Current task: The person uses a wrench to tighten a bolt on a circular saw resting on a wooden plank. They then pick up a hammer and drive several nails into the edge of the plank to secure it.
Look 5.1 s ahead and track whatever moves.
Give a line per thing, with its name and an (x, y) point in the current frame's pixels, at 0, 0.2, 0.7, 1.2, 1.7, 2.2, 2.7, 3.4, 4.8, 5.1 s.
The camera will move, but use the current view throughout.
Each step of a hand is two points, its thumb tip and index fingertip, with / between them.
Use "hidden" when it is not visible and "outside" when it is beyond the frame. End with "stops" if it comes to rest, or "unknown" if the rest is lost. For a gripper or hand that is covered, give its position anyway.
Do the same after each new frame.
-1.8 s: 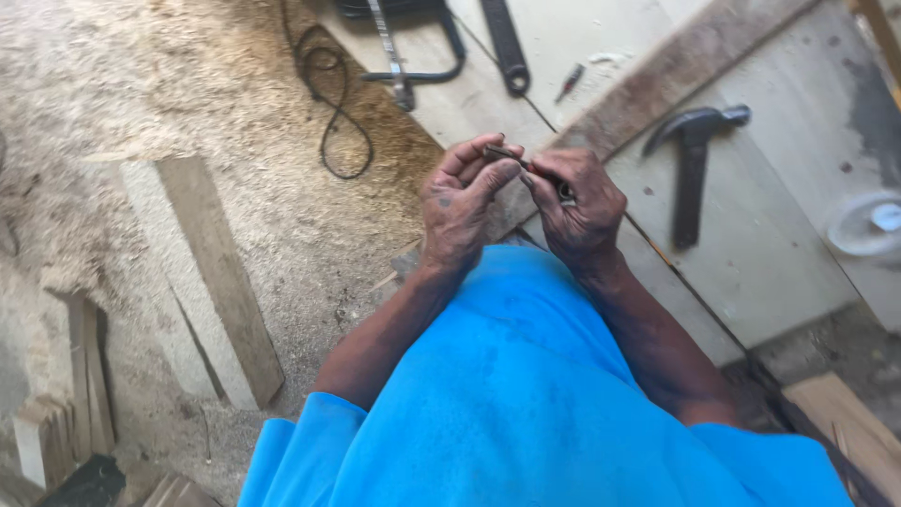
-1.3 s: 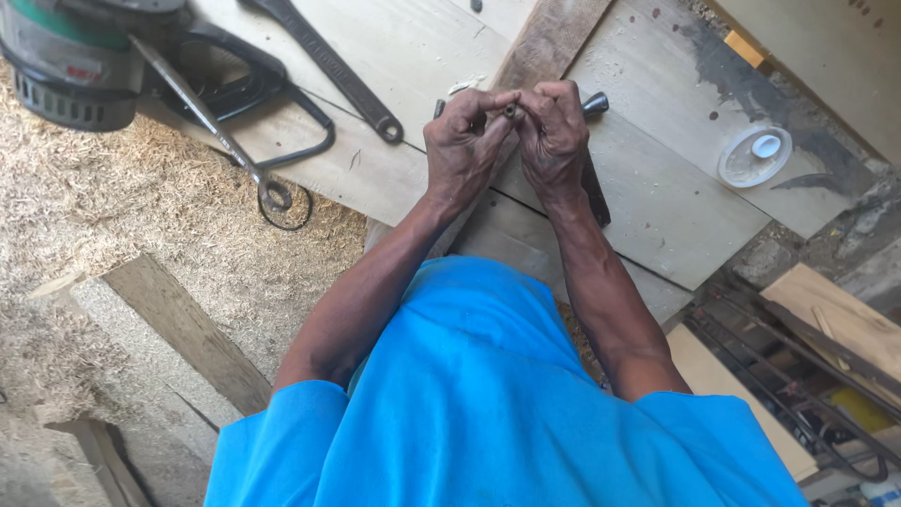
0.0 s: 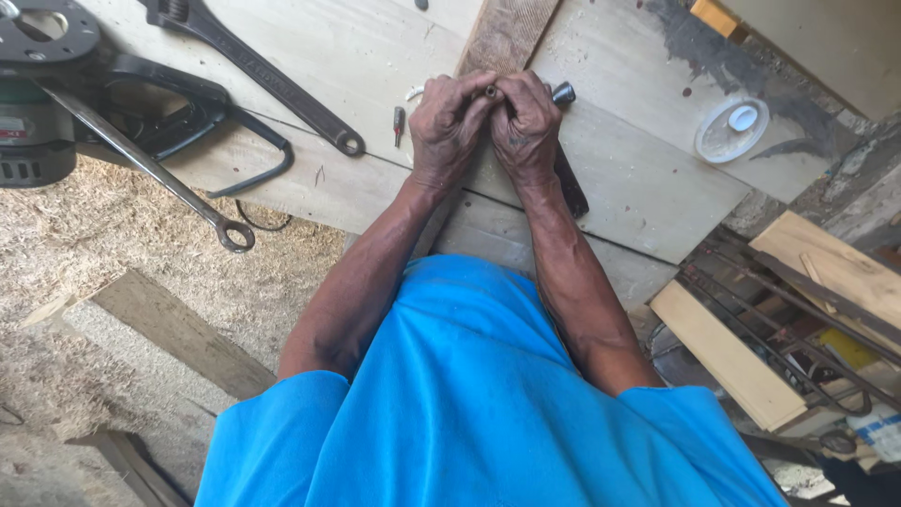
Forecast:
claw hammer: (566, 176) (566, 176) (548, 135) (559, 153) (552, 152) (555, 162) (559, 165) (530, 151) (575, 202) (557, 161)
metal collet sleeve: (491, 92) (494, 94) (494, 88) (495, 95) (501, 101) (507, 107) (505, 105) hidden (506, 107) hidden
left hand: (495, 99)/(489, 76) (497, 100)/(491, 79) (502, 92)/(499, 73) (509, 95)/(501, 85) (509, 103)/(503, 92) (519, 115)/(510, 98) (511, 105)/(508, 94) (503, 109)/(507, 87) (513, 107)/(509, 94) (508, 101)/(506, 97)
right hand: (494, 86)/(495, 81) (503, 110)/(519, 79) (543, 163)/(564, 154) (543, 174)/(540, 173) (533, 174)/(543, 158) (536, 180)/(542, 170) (540, 189)/(544, 180) (517, 161)/(531, 150) (534, 188)/(541, 179) (533, 174)/(547, 151)

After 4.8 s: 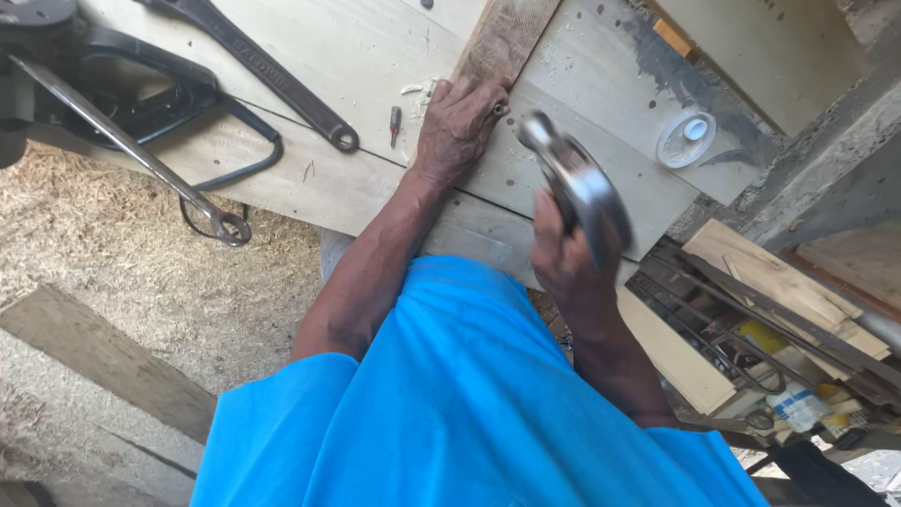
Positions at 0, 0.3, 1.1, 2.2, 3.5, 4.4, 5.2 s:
claw hammer: (577, 194) (551, 159) (532, 151) stops
metal collet sleeve: (500, 108) hidden hidden (366, 305) (357, 295) (366, 283) (355, 109)
red router bit: hidden hidden hidden (452, 218) (379, 319) (383, 296) (463, 161)
left hand: (506, 109)/(504, 96) (504, 103)/(502, 99) (385, 200)/(411, 202) (387, 308)/(379, 286) (325, 303)/(344, 290) (350, 288)/(339, 276) (356, 122)/(334, 112)
right hand: (537, 182)/(544, 173) (529, 172)/(541, 150) (484, 108)/(487, 82) (481, 214)/(457, 208) (376, 318)/(375, 317) (386, 298)/(387, 296) (463, 169)/(455, 156)

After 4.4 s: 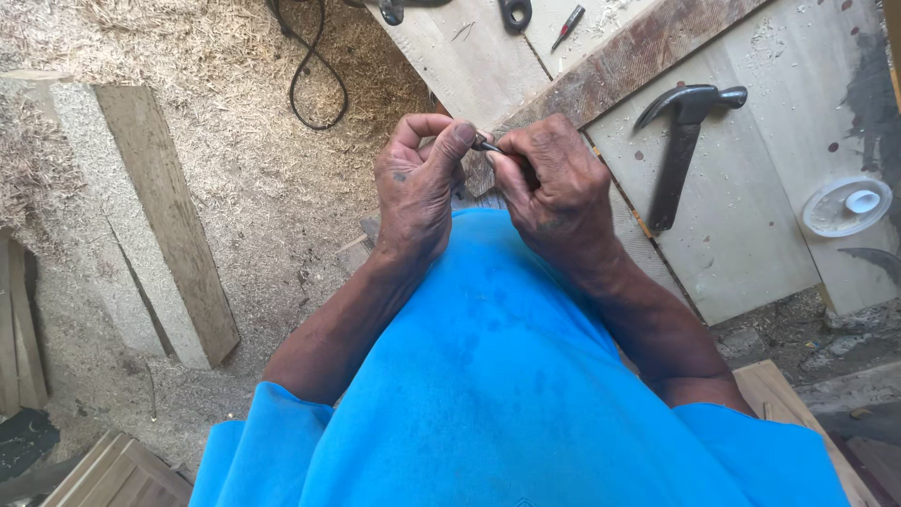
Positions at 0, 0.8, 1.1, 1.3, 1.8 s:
metal collet sleeve: (476, 141) outside hidden hidden hidden
red router bit: (496, 149) (609, 112) (608, 98) (613, 94) (606, 67)
small bit with gray shank and reddish tip: (569, 27) (569, 27) (574, 24) (570, 24) (529, 44)
dark metal collet nut: hidden hidden (605, 129) (604, 126) (589, 99)
left hand: (462, 132)/(452, 123) outside (581, 35)/(551, 24) (571, 42)/(555, 41) (531, 62)/(532, 54)
right hand: (495, 156)/(502, 148) (605, 120)/(603, 104) (620, 104)/(610, 86) (625, 103)/(614, 84) (622, 79)/(607, 58)

